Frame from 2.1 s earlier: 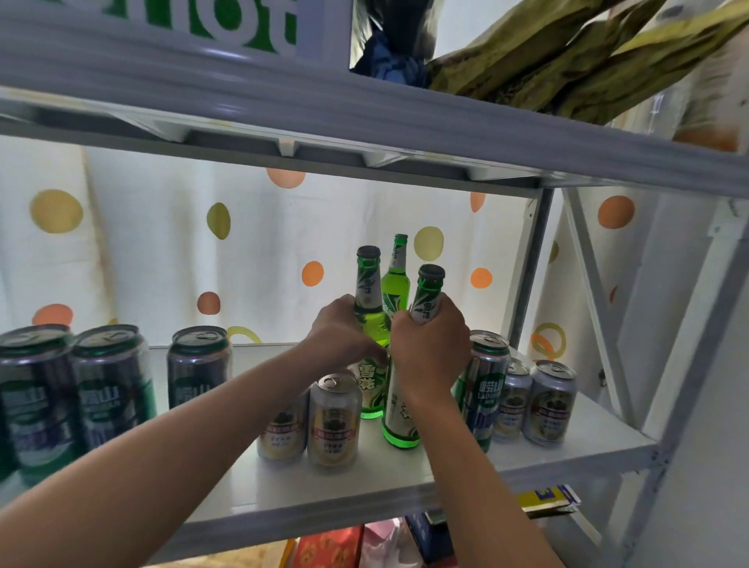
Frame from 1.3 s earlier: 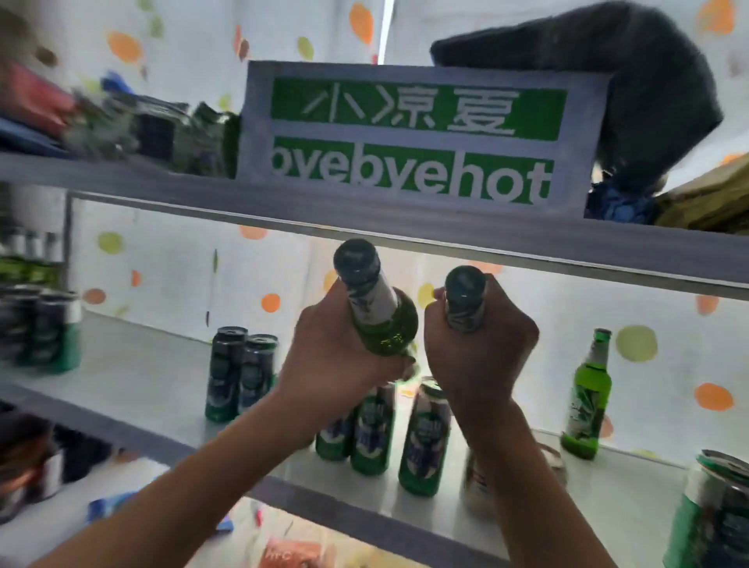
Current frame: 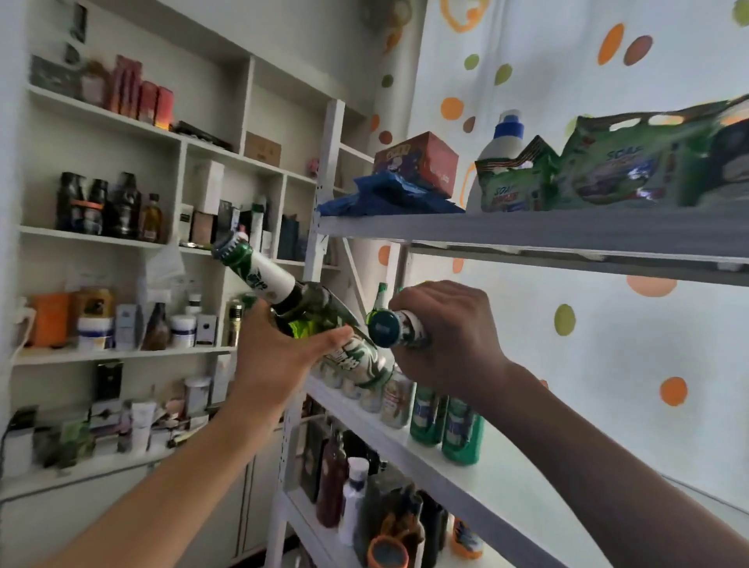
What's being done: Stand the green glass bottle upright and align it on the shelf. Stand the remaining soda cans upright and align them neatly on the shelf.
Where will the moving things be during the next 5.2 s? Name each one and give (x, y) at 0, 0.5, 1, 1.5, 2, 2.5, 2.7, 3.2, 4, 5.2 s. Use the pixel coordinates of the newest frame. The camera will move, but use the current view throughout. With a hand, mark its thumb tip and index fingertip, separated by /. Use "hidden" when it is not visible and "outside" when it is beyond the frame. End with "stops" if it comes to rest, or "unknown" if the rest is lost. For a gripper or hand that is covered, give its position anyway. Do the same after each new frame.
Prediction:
green glass beer bottle: (316, 319) (368, 289) (419, 304) (440, 348) (439, 350) (427, 349) (431, 347) (432, 345) (428, 347) (434, 345)
green glass beer bottle: (404, 331) (421, 289) (470, 305) (486, 338) (478, 349) (473, 358) (472, 357) (464, 356) (461, 359) (458, 353)
left hand: (355, 335)/(322, 307) (391, 307)/(371, 283) (430, 315)/(421, 287) (446, 358)/(439, 335) (445, 358)/(436, 336) (452, 317)/(443, 286) (450, 318)/(443, 293) (442, 320)/(436, 304) (439, 320)/(443, 296) (565, 376)/(591, 351)
right hand: (392, 321)/(392, 316) (407, 284)/(407, 282) (457, 284)/(460, 285) (470, 306)/(476, 307) (462, 310)/(468, 325) (459, 314)/(467, 331) (459, 342)/(464, 338) (455, 345)/(459, 335) (448, 341)/(459, 335) (625, 402)/(654, 372)

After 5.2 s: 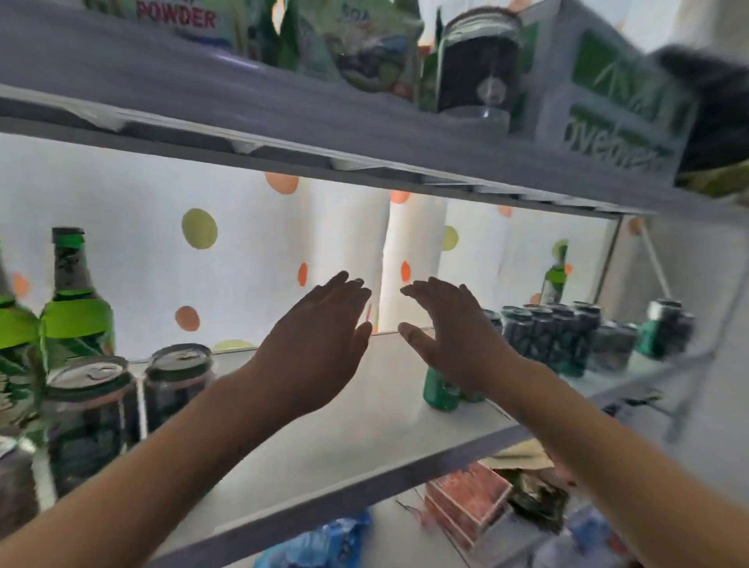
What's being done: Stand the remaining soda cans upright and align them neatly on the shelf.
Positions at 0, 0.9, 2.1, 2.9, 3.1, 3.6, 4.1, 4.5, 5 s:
green glass beer bottle: (554, 281) (554, 281) (559, 287) (546, 277) (527, 265) (454, 258) (331, 268) (221, 279) (176, 326)
left hand: (372, 321)/(373, 281) (736, 346)/(732, 315) (639, 286)/(619, 284) (613, 289)/(603, 266) (611, 284)/(594, 263) (561, 339)/(517, 308) (431, 419)/(396, 367) (281, 392)/(254, 333) (125, 416)/(132, 342)
right hand: (400, 319)/(401, 282) (727, 349)/(719, 320) (564, 267)/(578, 263) (547, 280)/(549, 263) (538, 276)/(535, 257) (473, 270)/(463, 247) (350, 282)/(336, 250) (222, 301)/(211, 256) (163, 332)/(162, 288)

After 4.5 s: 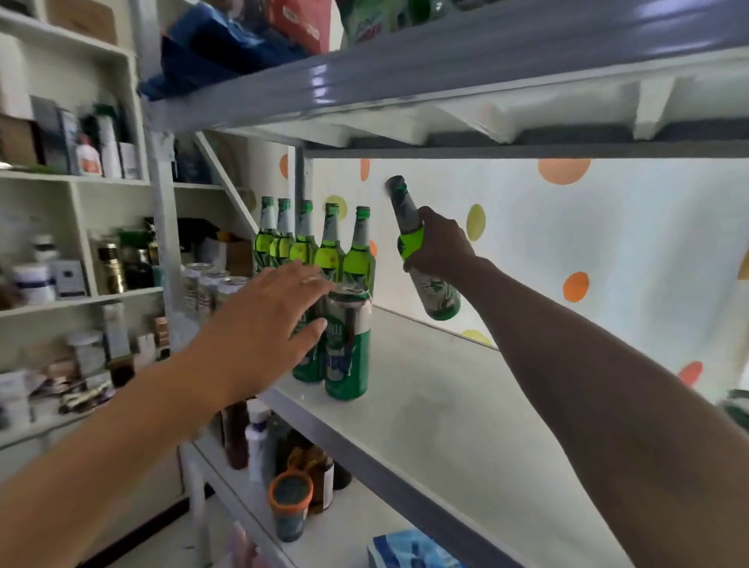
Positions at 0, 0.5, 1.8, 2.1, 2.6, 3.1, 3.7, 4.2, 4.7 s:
green glass beer bottle: (421, 252) (391, 283) (376, 272) stops
tall green and silver can: (310, 345) (310, 345) (310, 345) (310, 345) (310, 345) (310, 345) (324, 333) (345, 341) (394, 345)
tall green and silver can: (348, 344) (348, 344) (348, 344) (348, 344) (348, 344) (348, 344) (341, 339) (342, 338) (368, 337)
left hand: (328, 316)/(339, 267) (286, 296)/(306, 259) (294, 329)/(289, 282) (301, 353)/(296, 308) (291, 356)/(291, 315) (285, 320)/(288, 274) (294, 306)/(295, 271) (304, 308)/(298, 280) (332, 308)/(317, 281)
right hand: (407, 267)/(414, 230) (374, 281)/(393, 253) (397, 308)/(413, 294) (396, 338)/(414, 321) (372, 347)/(396, 312) (342, 345)/(374, 309) (308, 314)/(346, 271) (317, 323)/(333, 287) (351, 328)/(368, 284)

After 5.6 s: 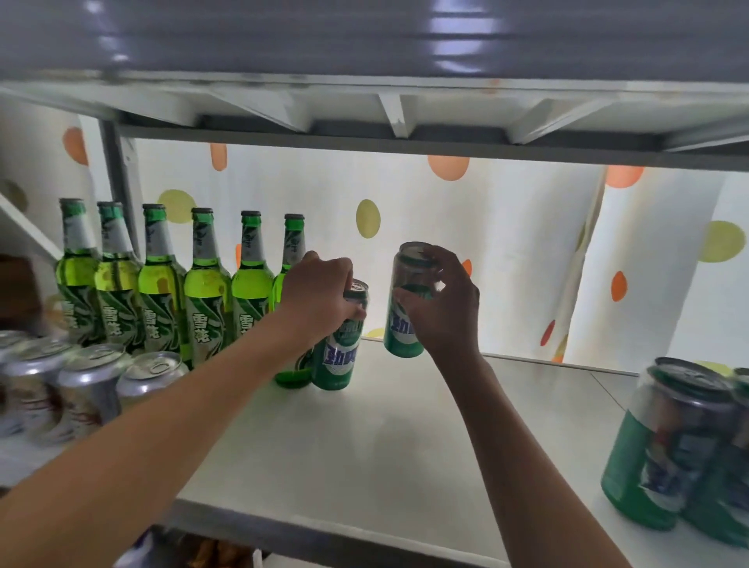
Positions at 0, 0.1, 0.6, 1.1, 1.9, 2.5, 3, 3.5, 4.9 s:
tall green and silver can: (339, 337) (342, 338) (341, 336) (342, 325) (334, 320) (351, 339) stops
tall green and silver can: (412, 300) (408, 299) (407, 314) (390, 334) (379, 338) (381, 346) stops
left hand: (370, 314)/(345, 287) (368, 315)/(342, 289) (349, 322)/(333, 291) (338, 334)/(333, 292) (349, 339)/(349, 294) (420, 404)/(441, 341) outside unknown
right hand: (400, 293)/(419, 251) (399, 291)/(417, 251) (398, 309)/(419, 269) (377, 328)/(395, 289) (385, 318)/(392, 283) (461, 405)/(476, 360) outside unknown

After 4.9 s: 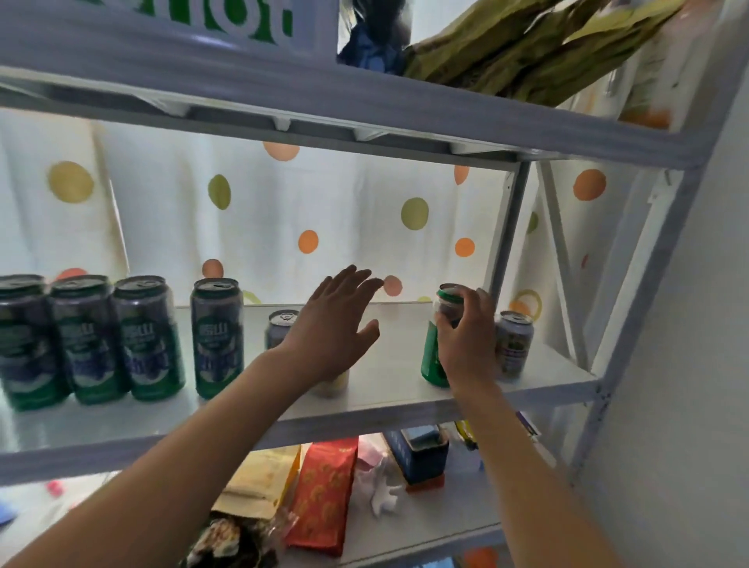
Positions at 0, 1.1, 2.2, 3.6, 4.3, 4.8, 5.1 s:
tall green and silver can: (218, 337) (215, 346) outside outside outside outside outside
tall green and silver can: (444, 335) (385, 346) outside outside outside outside outside
left hand: (377, 318)/(381, 275) (232, 331)/(225, 288) outside outside outside outside outside
right hand: (438, 310)/(451, 293) (376, 316)/(406, 297) outside outside outside outside outside

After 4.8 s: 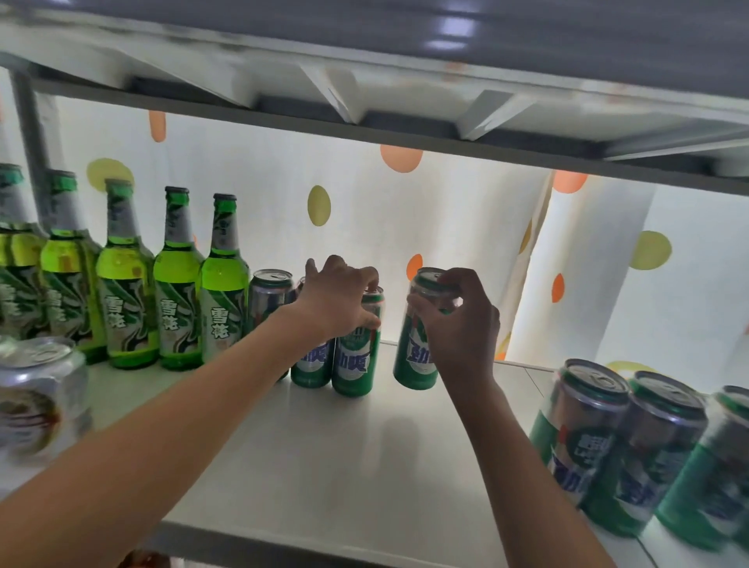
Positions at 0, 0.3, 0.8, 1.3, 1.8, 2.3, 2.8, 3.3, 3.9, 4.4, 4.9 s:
tall green and silver can: (424, 329) (411, 337) (401, 347) (408, 347) (408, 347) (408, 347) (408, 347) (408, 347) (408, 347) (408, 347) hidden
left hand: (382, 319)/(371, 288) (338, 289)/(357, 269) (369, 327)/(386, 300) (376, 337)/(400, 302) (464, 415)/(492, 364) outside outside outside outside outside unknown
right hand: (412, 296)/(437, 281) (403, 308)/(431, 295) (394, 316)/(408, 304) (422, 334)/(418, 301) (571, 415)/(567, 364) outside outside outside outside outside unknown

